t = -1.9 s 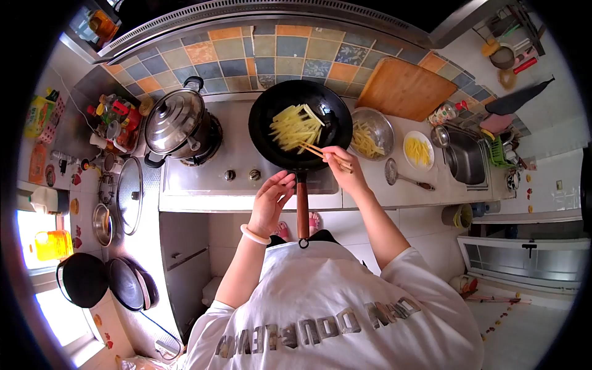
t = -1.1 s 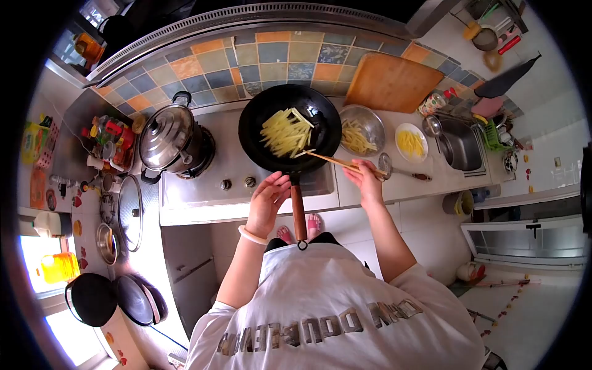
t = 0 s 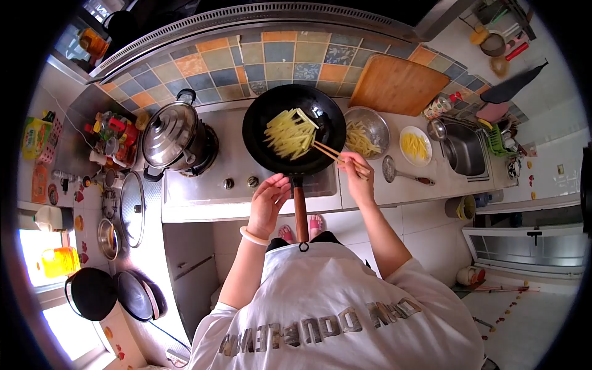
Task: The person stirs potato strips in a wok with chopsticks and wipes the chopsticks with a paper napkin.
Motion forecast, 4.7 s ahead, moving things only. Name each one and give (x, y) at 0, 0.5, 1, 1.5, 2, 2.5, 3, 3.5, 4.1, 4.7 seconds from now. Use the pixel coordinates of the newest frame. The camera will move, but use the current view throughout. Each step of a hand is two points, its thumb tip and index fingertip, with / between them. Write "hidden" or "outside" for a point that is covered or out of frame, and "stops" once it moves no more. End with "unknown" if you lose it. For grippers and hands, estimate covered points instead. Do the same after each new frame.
pair of wooden chopsticks: (339, 157) (325, 154) (347, 157) (343, 155) (342, 150) (335, 152) (344, 144) (350, 141) (343, 143) (345, 150)
left hand: (277, 188)/(281, 177) (281, 192)/(284, 181) (286, 189)/(290, 178) (288, 190)/(291, 179) (290, 190)/(294, 178) (289, 191)/(293, 179) (289, 190)/(292, 179) (288, 188)/(292, 177) (284, 190)/(287, 179) (281, 189)/(285, 178)
right hand: (347, 159)/(343, 155) (326, 151)/(324, 148) (356, 153)/(351, 156) (347, 153)/(344, 153) (347, 149)/(343, 147) (337, 152)/(333, 149) (353, 140)/(347, 141) (375, 141)/(365, 139) (370, 141)/(361, 141) (362, 138)/(353, 141)

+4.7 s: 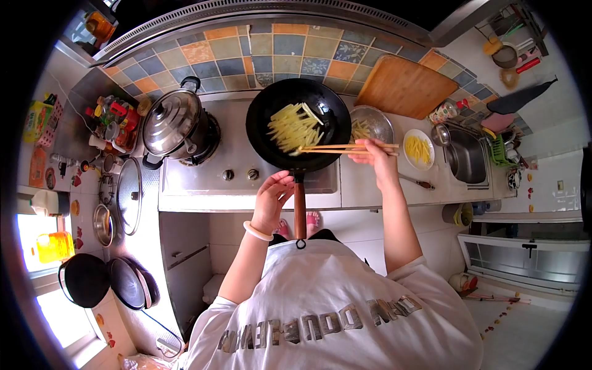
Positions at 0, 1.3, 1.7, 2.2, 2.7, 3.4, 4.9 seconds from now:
pair of wooden chopsticks: (350, 149) (338, 152) (339, 156) (340, 130) (345, 133) (348, 137) (346, 141)
right hand: (368, 139)/(358, 141) (346, 148)/(341, 148) (346, 150)/(341, 150) (347, 128)/(343, 127) (353, 131)/(348, 130) (358, 139)/(353, 136) (353, 141)/(349, 138)

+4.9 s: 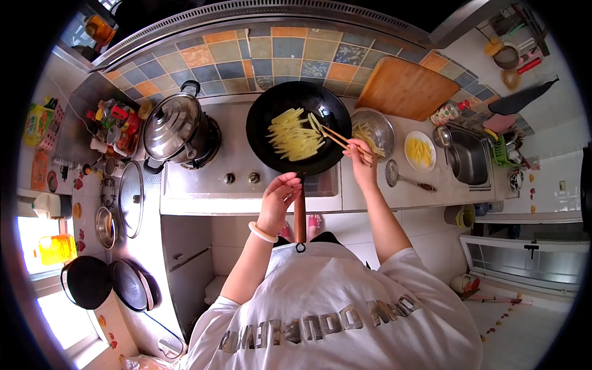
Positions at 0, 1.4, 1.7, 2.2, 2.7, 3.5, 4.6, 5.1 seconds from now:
pair of wooden chopsticks: (346, 144) (318, 137) (325, 138) (310, 136) (332, 134) (333, 139) (334, 139) (336, 142)
right hand: (353, 144)/(349, 142) (327, 136)/(321, 136) (331, 135)/(326, 135) (315, 135)/(311, 134) (338, 130)/(333, 130) (340, 137)/(337, 135) (352, 138)/(346, 138) (348, 143)/(344, 144)

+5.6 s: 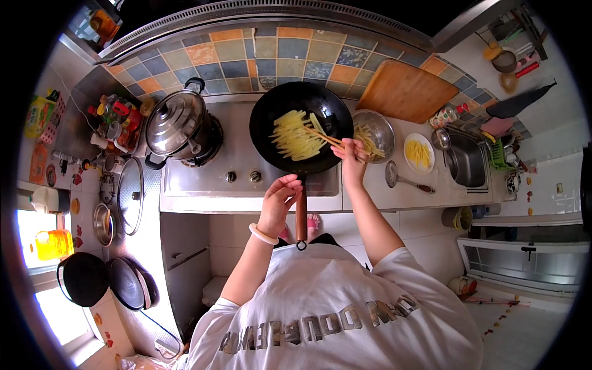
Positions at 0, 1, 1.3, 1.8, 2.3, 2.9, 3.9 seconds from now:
pair of wooden chopsticks: (333, 142) (333, 140) (342, 142) (323, 174) (323, 169) (323, 185) (399, 167)
right hand: (347, 140)/(342, 142) (341, 139)/(336, 140) (352, 142)/(346, 142) (332, 171)/(328, 171) (345, 165)/(338, 165) (334, 180)/(331, 180) (411, 186)/(405, 180)

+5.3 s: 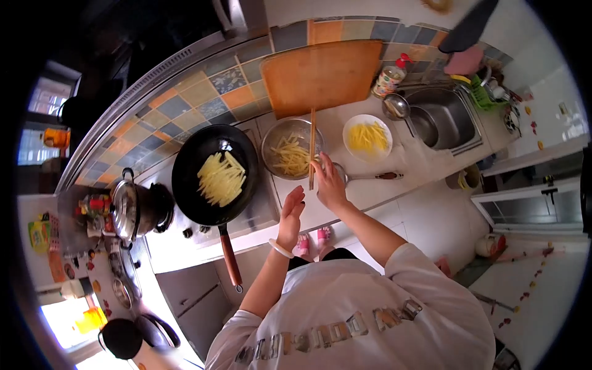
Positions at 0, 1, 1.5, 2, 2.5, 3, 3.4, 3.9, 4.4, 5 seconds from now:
pair of wooden chopsticks: (313, 148) (447, 166) hidden hidden hidden hidden hidden hidden hidden hidden
white glass-paneled door: (536, 203) (536, 203) (536, 203) (536, 203) (557, 208) (551, 224) (544, 246) (544, 246) (544, 246) hidden
left hand: (302, 205)/(302, 188) (484, 208)/(485, 201) (519, 193)/(519, 190) (534, 178)/(534, 178) (543, 180)/(544, 176) (546, 183)/(547, 183) (543, 175)/(543, 174) (545, 177)/(545, 176) (556, 186)/(556, 187) (558, 184)/(558, 185)
right hand: (322, 181)/(315, 162) (489, 214)/(496, 202) (519, 203)/(524, 196) (534, 188)/(537, 182) (536, 181)/(537, 179) (536, 183)/(535, 185) (539, 179)/(539, 181) (547, 182)/(547, 183) (559, 193)/(559, 192) (561, 194)/(560, 193)

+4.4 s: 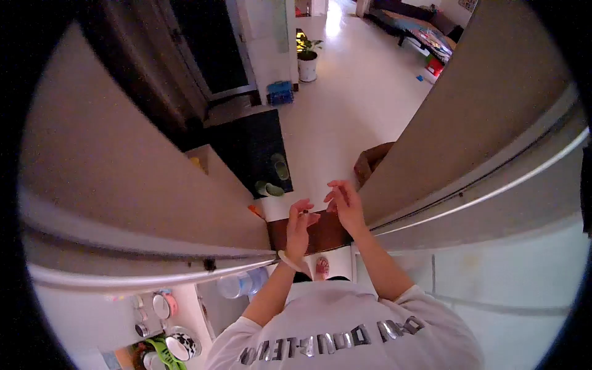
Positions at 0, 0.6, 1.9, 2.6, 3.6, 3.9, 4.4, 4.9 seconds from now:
left hand: (306, 213)/(307, 203) (308, 98)/(311, 94) (376, 14)/(377, 15) (398, 10)/(399, 9) (420, 11)/(421, 12) (421, 14)/(422, 15) (423, 25)/(423, 27) (421, 31)/(421, 33)
right hand: (334, 190)/(330, 187) (339, 89)/(335, 91) (391, 14)/(389, 14) (410, 11)/(409, 10) (426, 15)/(426, 14) (428, 19)/(428, 19) (426, 30)/(428, 32) (425, 36)/(427, 37)

